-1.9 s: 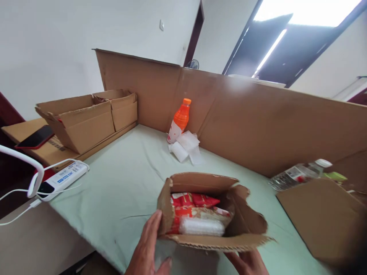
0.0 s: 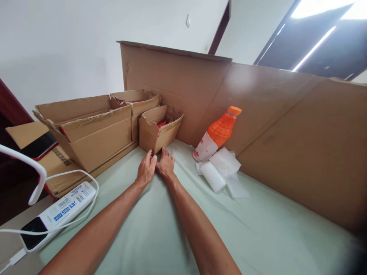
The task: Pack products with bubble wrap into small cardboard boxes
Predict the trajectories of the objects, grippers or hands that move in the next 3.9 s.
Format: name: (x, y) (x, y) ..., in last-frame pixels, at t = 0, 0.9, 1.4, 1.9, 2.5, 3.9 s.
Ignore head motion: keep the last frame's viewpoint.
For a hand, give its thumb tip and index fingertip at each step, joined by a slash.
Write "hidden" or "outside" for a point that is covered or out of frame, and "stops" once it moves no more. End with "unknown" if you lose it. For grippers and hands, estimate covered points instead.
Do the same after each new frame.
long bubble wrap sheet: (225, 162) (225, 162) (225, 162) (225, 162) (225, 162) (234, 178)
left hand: (154, 156)/(152, 150) (165, 177)/(161, 177) outside unknown
right hand: (155, 156)/(162, 148) outside outside outside outside outside

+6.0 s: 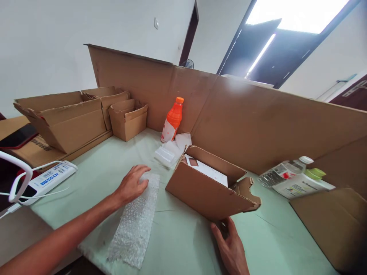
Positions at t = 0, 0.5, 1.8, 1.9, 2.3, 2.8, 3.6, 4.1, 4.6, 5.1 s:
small cardboard box with white product carton: (209, 186) (209, 185) (206, 182) (206, 182) (206, 182) (203, 176) (198, 170) stops
short bubble wrap sheet: (167, 155) (166, 152) (126, 165) (125, 167) (123, 176) stops
left hand: (146, 178)/(153, 168) (157, 152)/(157, 148) (113, 174)/(115, 173) (114, 177)/(118, 175) (115, 191)/(127, 178) (173, 181)/(171, 162) (128, 211)/(136, 198) (130, 228)/(140, 220) (132, 233)/(142, 220) (137, 241)/(145, 220)
right hand: (212, 218)/(217, 210) (211, 222)/(217, 214) (167, 223)/(158, 213) (169, 216)/(159, 206) (194, 225)/(188, 219) (211, 202)/(213, 200) (146, 223)/(145, 211) (157, 210)/(158, 210) (156, 215)/(161, 201) (153, 210)/(152, 208)

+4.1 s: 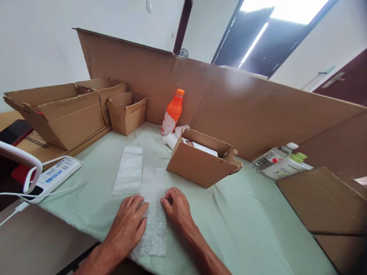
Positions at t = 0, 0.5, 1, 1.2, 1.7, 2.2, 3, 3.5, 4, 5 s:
long bubble wrap sheet: (153, 212) (152, 211) (152, 211) (156, 227) (175, 228) (174, 225) (176, 219) (167, 231) (174, 221) (198, 264)
short bubble wrap sheet: (129, 170) (129, 170) (129, 170) (129, 170) (129, 170) (129, 170) (129, 170) (129, 170) (131, 170) (189, 197)
left hand: (143, 217)/(152, 208) (145, 221)/(152, 209) (151, 227)/(156, 208) (168, 240)/(159, 203) (182, 224)/(168, 198) (169, 255)/(170, 240) (159, 247)/(170, 248) (124, 211)/(134, 202) (122, 171)/(123, 163) (182, 197)/(190, 181)
right hand: (166, 199)/(166, 199) (166, 203)/(168, 191) (163, 199)/(161, 198) (163, 210)/(165, 197) (192, 217)/(187, 200) (184, 207)/(178, 200) (203, 240)/(193, 223) (182, 195)/(180, 194) (188, 189)/(185, 187) outside

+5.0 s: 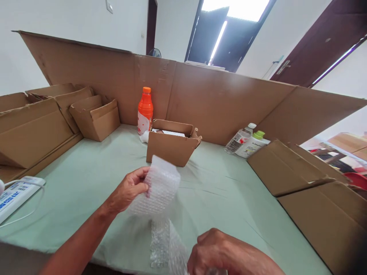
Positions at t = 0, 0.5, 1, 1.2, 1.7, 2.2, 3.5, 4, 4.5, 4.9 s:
long bubble wrap sheet: (172, 248) (176, 249) (181, 249) (166, 244) (146, 240) (154, 208) (161, 212) (158, 209) (158, 200) (158, 200)
short bubble wrap sheet: (156, 188) (162, 193) (167, 178) (167, 178) (167, 178) (167, 178) (167, 178) (167, 178) (164, 185) (164, 186)
left hand: (149, 189)/(157, 172) (158, 186)/(153, 171) outside (155, 267)/(160, 237) (131, 256)/(137, 240) (137, 196)/(144, 205) (135, 210)/(142, 202) (131, 212)/(146, 198) (131, 216)/(145, 197) (130, 219)/(147, 202)

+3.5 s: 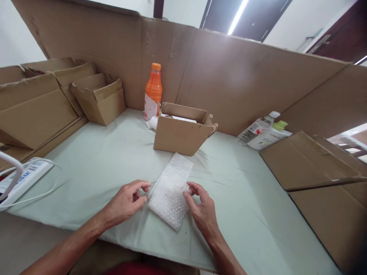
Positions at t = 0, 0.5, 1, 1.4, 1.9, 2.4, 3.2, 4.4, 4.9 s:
long bubble wrap sheet: (170, 200) (167, 197) (167, 188) (167, 188) (170, 198) (165, 198) (171, 189) (175, 197) (183, 210)
short bubble wrap sheet: (179, 168) (179, 168) (174, 174) (174, 175) (170, 183) (170, 185) (171, 189) (175, 197) (184, 210)
left hand: (144, 197)/(151, 189) (140, 198)/(154, 185) (139, 202)/(153, 184) (138, 205)/(156, 190) (158, 200)/(164, 186) (157, 207)/(166, 194) (155, 197)/(150, 181) (167, 168)/(173, 153) (174, 133)/(179, 135)
right hand: (186, 192)/(185, 185) (171, 222)/(166, 207) (171, 204)/(165, 197) (170, 205)/(162, 200) (187, 217)/(183, 208) (176, 209)/(169, 204) (175, 199)/(171, 188) (181, 195)/(183, 197) (195, 213)/(193, 205)

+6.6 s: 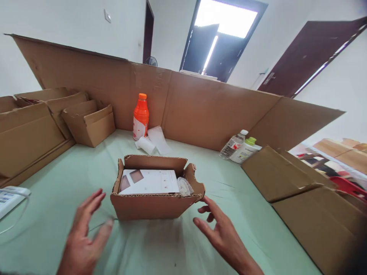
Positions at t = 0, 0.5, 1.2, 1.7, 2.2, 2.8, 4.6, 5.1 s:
small cardboard box with white product carton: (155, 189) (161, 178) (62, 153) (57, 153) stops
left hand: (111, 216)/(107, 194) (133, 223)/(118, 193) (62, 195)/(44, 186) (77, 196)/(77, 184) (100, 196)/(102, 187) (156, 166)/(155, 157) unknown
right hand: (197, 211)/(196, 197) (172, 188)/(176, 186) (89, 165)/(94, 150) (76, 175)/(79, 163) (155, 203)/(153, 189) (175, 200)/(173, 189) outside unknown

